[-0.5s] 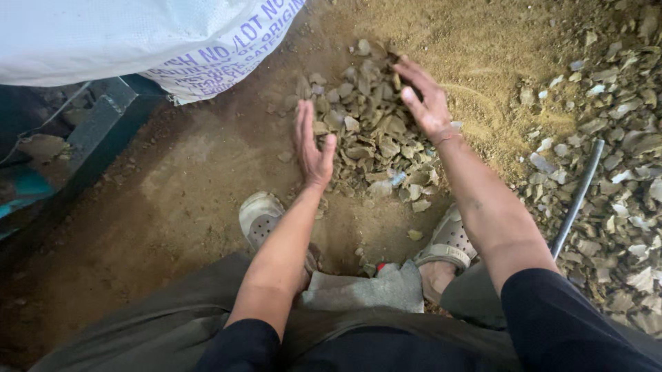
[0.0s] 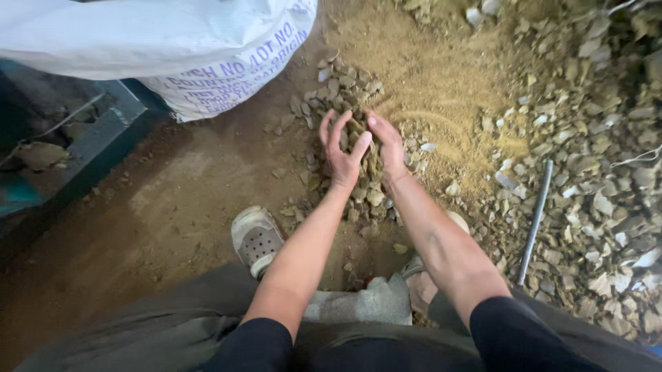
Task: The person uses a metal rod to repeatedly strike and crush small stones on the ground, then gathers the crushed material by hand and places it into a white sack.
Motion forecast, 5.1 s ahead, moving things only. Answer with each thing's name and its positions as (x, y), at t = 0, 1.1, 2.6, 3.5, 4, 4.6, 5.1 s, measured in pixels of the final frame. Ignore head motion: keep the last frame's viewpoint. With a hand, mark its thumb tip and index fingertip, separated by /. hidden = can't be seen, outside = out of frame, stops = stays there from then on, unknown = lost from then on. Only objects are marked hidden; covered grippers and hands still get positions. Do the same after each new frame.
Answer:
handful of crushed brown pieces: hidden hidden (348, 149) (354, 131) (343, 79) hidden hidden
left hand: (369, 139)/(349, 117) (96, 55)/(75, 29) (339, 140)/(343, 117) (362, 137)/(346, 114) (350, 78)/(334, 45) outside (318, 159)/(287, 140)
right hand: (373, 122)/(366, 110) outside (365, 143)/(361, 118) (367, 120)/(360, 109) (359, 60)/(342, 51) outside (435, 145)/(455, 140)

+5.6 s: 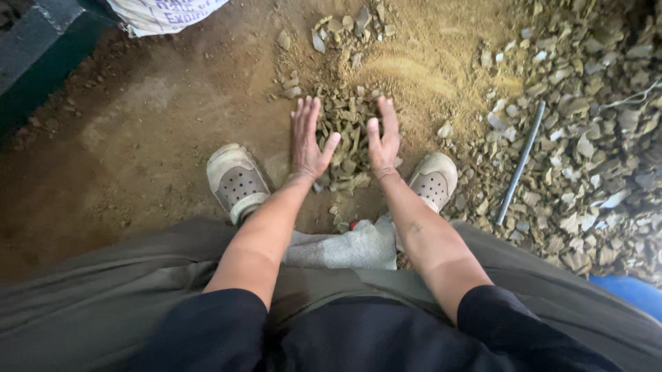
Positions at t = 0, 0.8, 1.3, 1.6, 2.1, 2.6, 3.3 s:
white woven sack with blue print: (165, 13) (165, 13) (165, 13) (165, 13) outside outside outside
handful of crushed brown pieces: (348, 132) (326, 75) outside hidden hidden hidden hidden
left hand: (337, 133)/(313, 98) (336, 63)/(320, 32) outside outside outside outside unknown
right hand: (371, 120)/(384, 98) (350, 46)/(330, 39) outside outside outside outside unknown

